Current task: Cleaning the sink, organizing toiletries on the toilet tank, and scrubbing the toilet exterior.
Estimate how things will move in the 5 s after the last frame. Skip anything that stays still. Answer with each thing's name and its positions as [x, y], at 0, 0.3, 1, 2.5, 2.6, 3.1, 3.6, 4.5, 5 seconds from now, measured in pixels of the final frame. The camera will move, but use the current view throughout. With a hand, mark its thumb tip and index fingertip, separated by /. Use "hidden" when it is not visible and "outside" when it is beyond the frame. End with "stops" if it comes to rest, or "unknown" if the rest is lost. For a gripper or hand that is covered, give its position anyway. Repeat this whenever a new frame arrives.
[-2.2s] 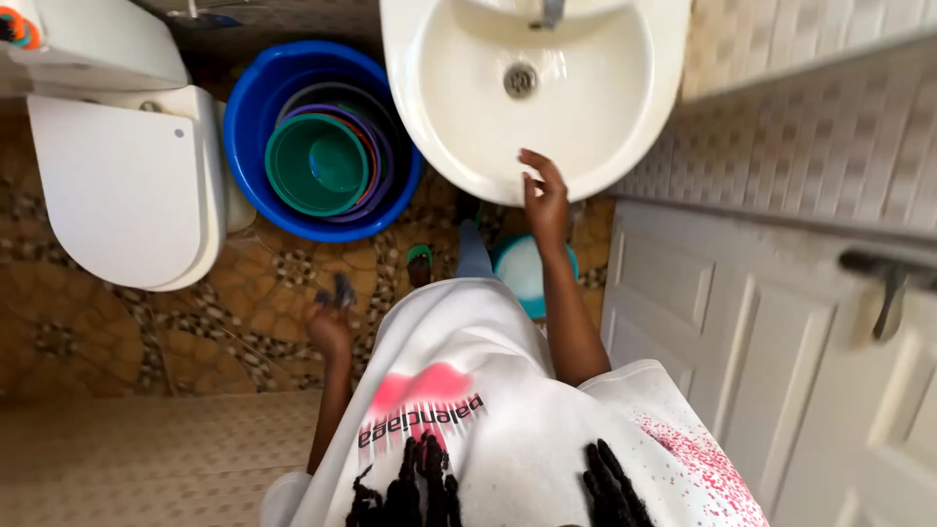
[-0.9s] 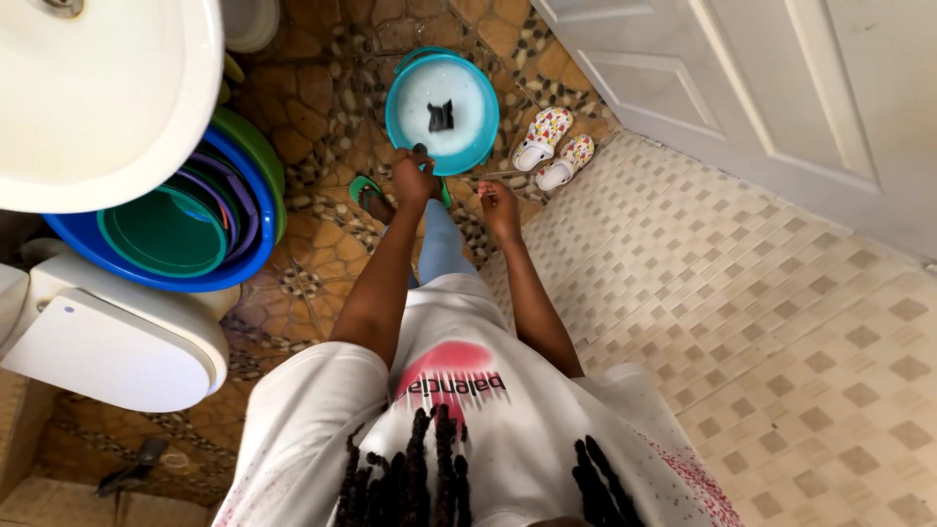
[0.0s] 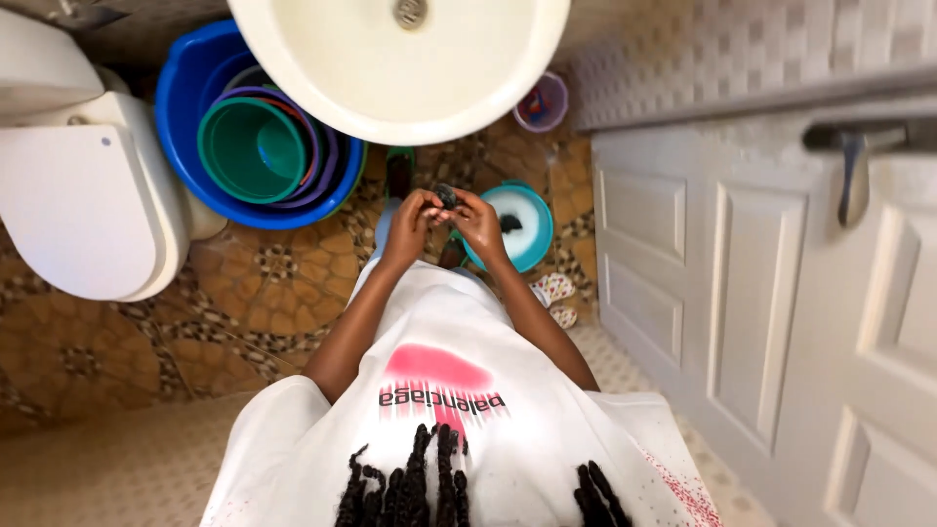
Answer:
round black sink plug: [444, 196] [360, 107] outside outside stops
left hand: [431, 206]/[440, 204] [330, 120]/[336, 98] outside [204, 265]/[169, 264] [190, 272]/[163, 272] [15, 231]/outside outside outside outside
right hand: [443, 215]/[450, 191] [372, 116]/[370, 97] outside [259, 178]/[253, 165] [236, 177]/[231, 165] outside outside outside outside

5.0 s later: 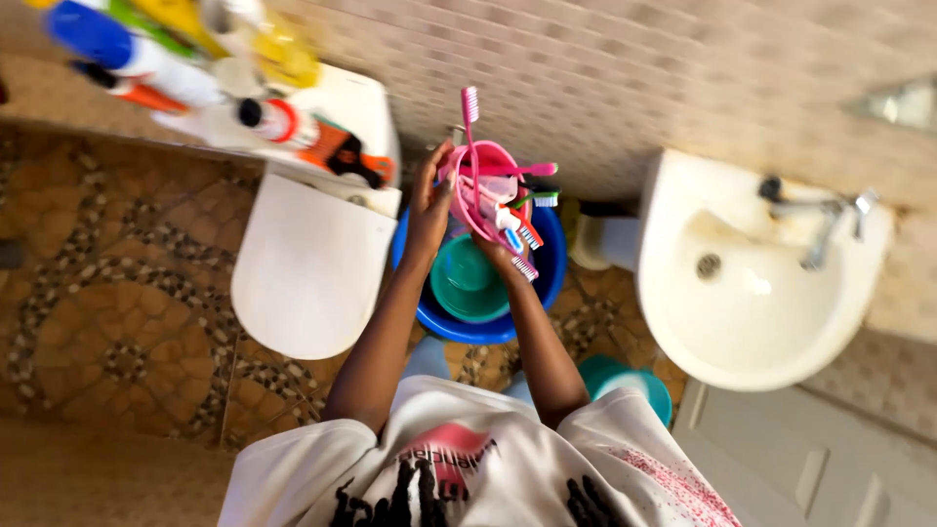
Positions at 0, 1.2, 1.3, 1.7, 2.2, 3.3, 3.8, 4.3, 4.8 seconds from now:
pink cup of toothbrushes: [483, 187] [904, 277] [919, 256] [911, 227] [924, 227] [890, 197] stops
bunch of orange, black and green combs: [348, 157] [348, 157] [348, 157] [348, 157] [348, 157] [348, 157] [348, 157] [324, 116] [336, 121]
left hand: [455, 175]/[448, 142] [891, 298]/[892, 270] [902, 280]/[897, 253] [906, 257]/[893, 229] [927, 259]/[896, 230] [508, 323]/[489, 310] [275, 196]/[199, 200] [280, 104]/[210, 63] [294, 107]/[232, 63]
right hand: [499, 205]/[542, 165] [868, 303]/[933, 298] [892, 280]/outside [870, 251]/[919, 254] [870, 263]/[909, 265] [577, 287]/[568, 279] [358, 181]/[365, 122] [356, 142]/[346, 89] [373, 143]/[364, 98]

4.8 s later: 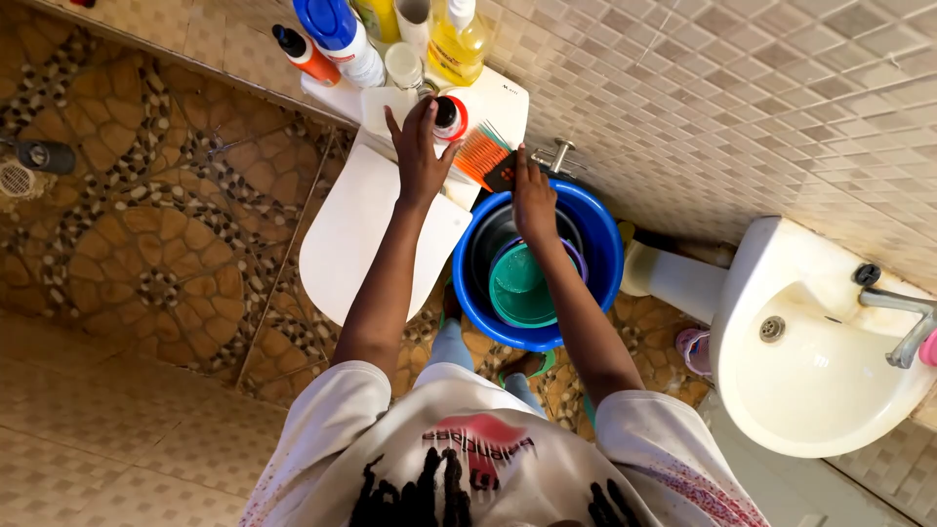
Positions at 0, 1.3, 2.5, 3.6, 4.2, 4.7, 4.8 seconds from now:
pink cup of toothbrushes: [930, 348] [930, 348] [930, 348] outside outside outside outside
bunch of orange, black and green combs: [493, 162] [692, 327] [917, 493] outside outside outside outside
left hand: [460, 142]/[436, 102] [653, 332]/[643, 286] [868, 427]/[850, 428] outside outside outside outside
right hand: [515, 187]/[524, 147] [665, 343]/[657, 338] [915, 514]/outside outside outside outside outside

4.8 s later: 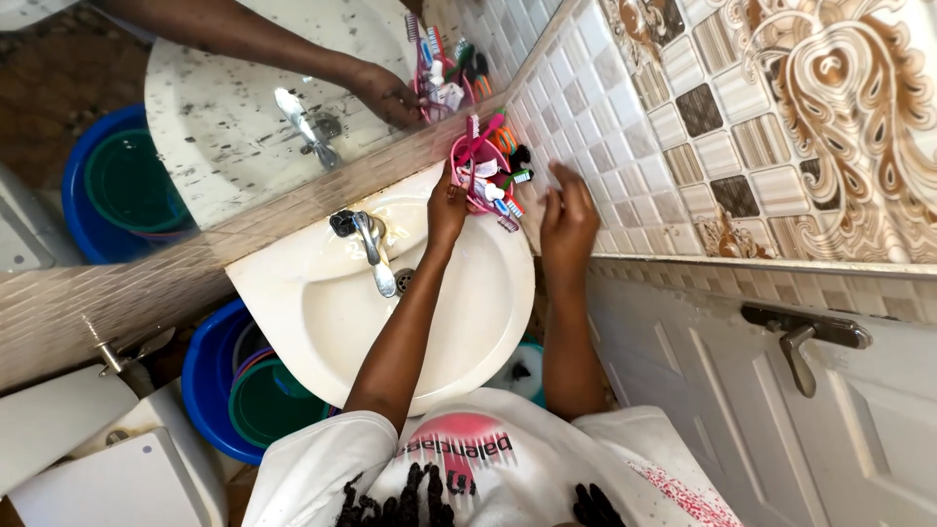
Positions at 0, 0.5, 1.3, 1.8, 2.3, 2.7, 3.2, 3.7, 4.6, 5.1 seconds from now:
pink cup of toothbrushes: [479, 173] [469, 171] [454, 174] [460, 168] [469, 168] [469, 167] [469, 169] [462, 173] [456, 167] [460, 175]
left hand: [463, 187]/[449, 163] [453, 192]/[435, 169] [444, 193]/[425, 174] [444, 191]/[426, 171] [449, 195]/[442, 182] [463, 191]/[444, 180] [453, 196]/[439, 186] [448, 195]/[437, 183] [449, 185]/[434, 178] [449, 209]/[426, 192]
right hand: [552, 187]/[550, 165] [511, 215]/[521, 185] [511, 192]/[499, 171] [515, 185]/[501, 172] [527, 245]/[517, 225] [533, 273]/[518, 257] [525, 268]/[518, 253] [485, 225]/[500, 194] [477, 210]/[486, 183] [474, 214]/[484, 187]

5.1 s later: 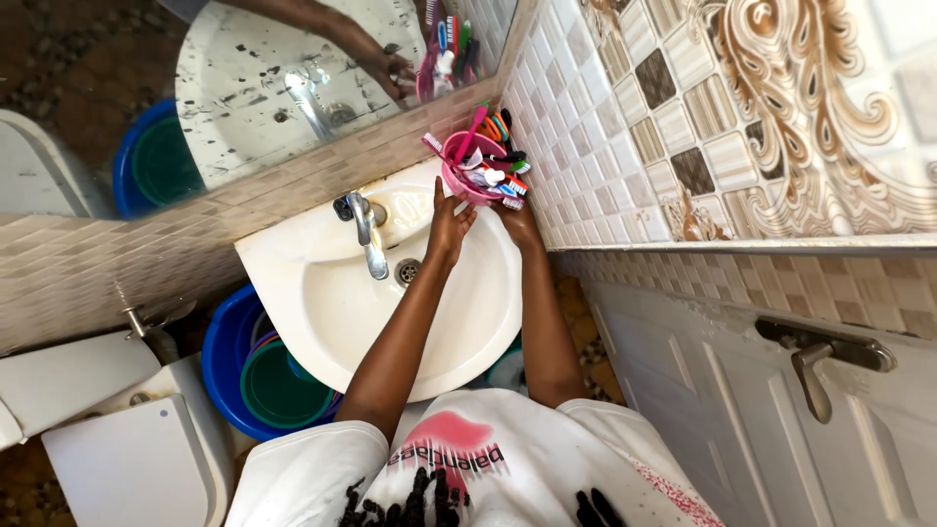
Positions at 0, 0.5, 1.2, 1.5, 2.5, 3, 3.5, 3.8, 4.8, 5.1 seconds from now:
pink cup of toothbrushes: [473, 167] [475, 169] [423, 161] stops
white jar with red lid: hidden hidden hidden outside outside outside outside outside [388, 389] [391, 271]
small bottle with black cap: hidden hidden hidden outside outside outside outside outside [466, 424] [455, 318]
left hand: [457, 195]/[436, 179] [466, 198]/[452, 179] [406, 303]/[417, 288] [373, 361]/[377, 358] outside outside outside outside [376, 439]/[344, 410] [379, 310]/[340, 288]
right hand: [483, 205]/[496, 180] [487, 207]/[505, 192] [403, 297]/[386, 291] [322, 383]/[310, 383] [90, 475]/[84, 459] outside outside outside [451, 451]/[461, 440] [429, 342]/[451, 330]

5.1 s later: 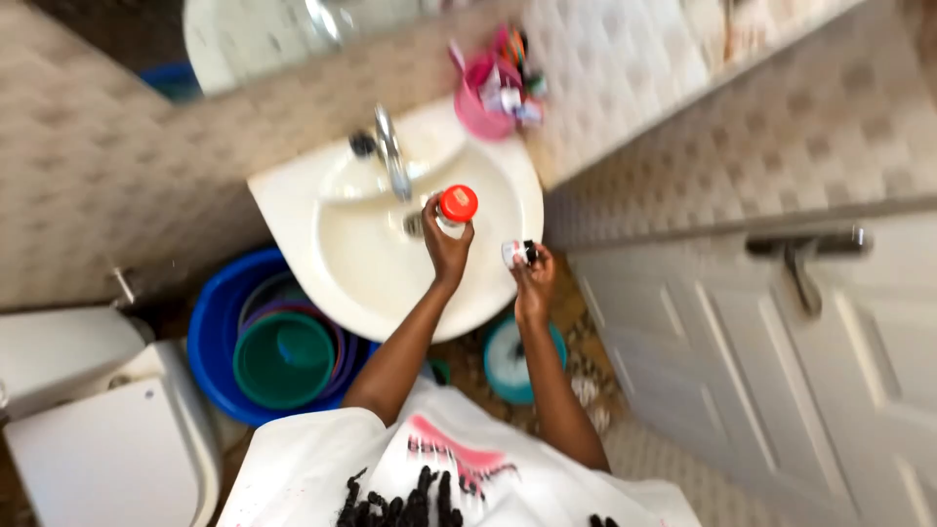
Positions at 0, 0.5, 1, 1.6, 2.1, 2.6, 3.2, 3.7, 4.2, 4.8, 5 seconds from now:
white jar with red lid: [455, 209] [423, 128] [436, 119] [435, 112] [435, 112] [435, 112] [435, 112] [435, 112] hidden hidden hidden
small bottle with black cap: [520, 253] [462, 159] [439, 102] [434, 90] [434, 90] [434, 90] [434, 90] [434, 90] hidden hidden hidden
left hand: [470, 224]/[438, 197] [431, 121]/[395, 98] [430, 108]/[408, 87] [434, 110]/[424, 78] [440, 185]/[439, 173] [286, 380]/[279, 370] [201, 489]/[185, 486] outside outside outside outside
right hand: [517, 256]/[535, 246] [439, 147]/[467, 123] [423, 83]/[431, 53] [432, 110]/[423, 86] [451, 182]/[440, 171] [332, 315]/[319, 323] [186, 442]/[170, 446] outside outside outside outside

